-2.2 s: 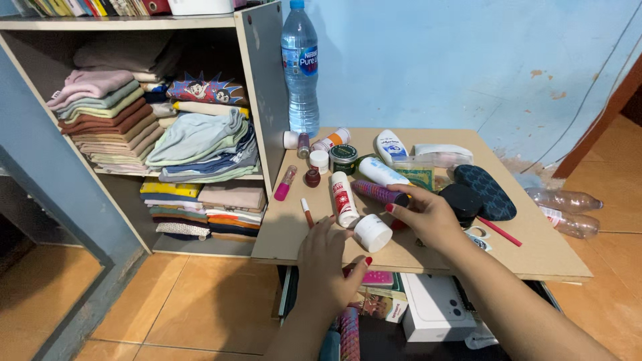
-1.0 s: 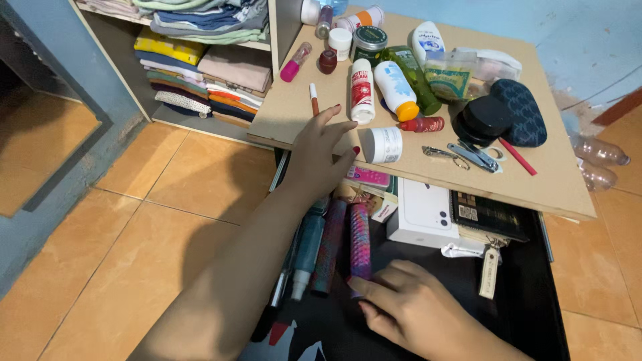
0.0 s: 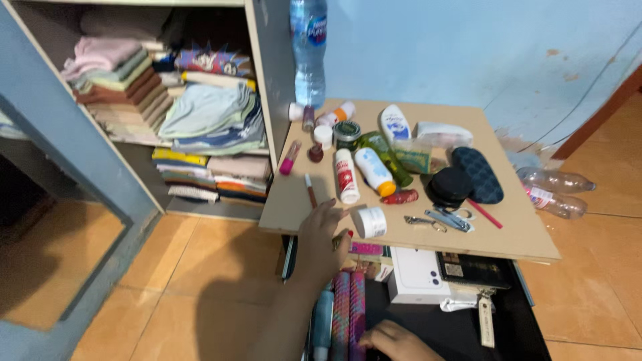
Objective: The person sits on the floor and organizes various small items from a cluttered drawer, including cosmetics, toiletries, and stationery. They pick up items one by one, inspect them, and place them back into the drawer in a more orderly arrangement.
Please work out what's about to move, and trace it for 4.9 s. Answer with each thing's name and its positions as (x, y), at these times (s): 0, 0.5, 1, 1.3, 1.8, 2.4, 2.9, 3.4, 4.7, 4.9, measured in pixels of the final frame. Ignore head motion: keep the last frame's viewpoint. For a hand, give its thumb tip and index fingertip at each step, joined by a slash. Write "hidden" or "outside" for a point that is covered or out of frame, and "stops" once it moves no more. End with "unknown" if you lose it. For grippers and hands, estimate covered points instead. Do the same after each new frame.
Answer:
green translucent bottle: (385, 157) (385, 157) (389, 158) (386, 156) (395, 142) (379, 286) (369, 321) (364, 304) (349, 307) (349, 307)
left hand: (346, 235)/(340, 212) (345, 235)/(341, 210) (332, 225)/(328, 202) (332, 223)/(327, 201) (329, 221)/(324, 201) (340, 229)/(347, 225) (363, 295)/(361, 263) (354, 287)/(361, 262) (331, 272)/(334, 257) (332, 273)/(333, 259)
right hand: (375, 352)/(366, 343) (407, 326)/(396, 312) (410, 184)/(413, 170) (402, 184)/(408, 169) (422, 153)/(417, 150) (429, 351)/(412, 314) outside/(365, 349) outside (381, 329)/(376, 292) (381, 327)/(375, 294)

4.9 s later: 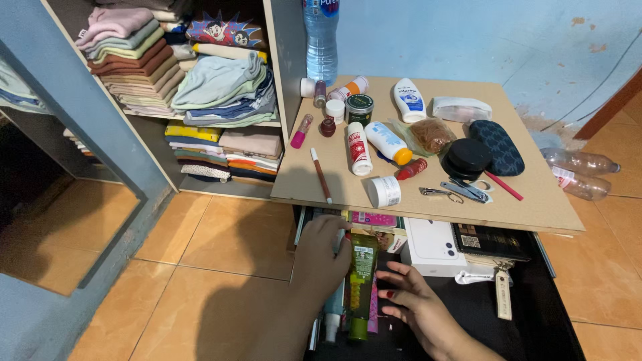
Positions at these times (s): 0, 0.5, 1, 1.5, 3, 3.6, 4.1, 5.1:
lip gloss with pink cap: (302, 130) (302, 130) (302, 130) (300, 126) (353, 307) (348, 308) (347, 308) (363, 314)
white cream jar: (383, 191) (383, 191) (383, 191) (383, 191) (383, 191) (383, 191) (383, 191) (401, 191)
small clear plastic piece: (340, 239) (328, 234) (399, 248) (402, 253) (401, 258) (386, 307) hidden hidden
left hand: (345, 240)/(346, 226) (338, 229)/(336, 217) (302, 174)/(290, 159) (303, 144)/(301, 125) (345, 342)/(341, 322) (345, 337)/(342, 329) (343, 336)/(337, 326) (399, 213)/(408, 175)
right hand: (394, 297)/(387, 266) (398, 293)/(393, 272) (419, 272)/(407, 254) (422, 278)/(413, 271) (420, 275)/(412, 270) (383, 321)/(379, 298) (379, 326)/(372, 292) (469, 247)/(462, 242)

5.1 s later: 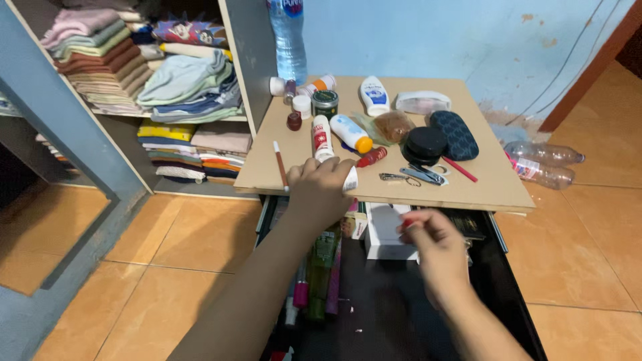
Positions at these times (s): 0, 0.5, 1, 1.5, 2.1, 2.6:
white cream jar: (346, 178) (357, 225) (362, 253) (350, 240) stops
left hand: (345, 197)/(350, 161) (360, 245)/(352, 213) (358, 271)/(366, 244) (337, 243)/(337, 232) stops
right hand: (409, 227)/(403, 222) (414, 227)/(413, 214) (414, 226)/(413, 213) (372, 296)/(360, 275) (366, 289)/(362, 266) (385, 264)/(387, 246)

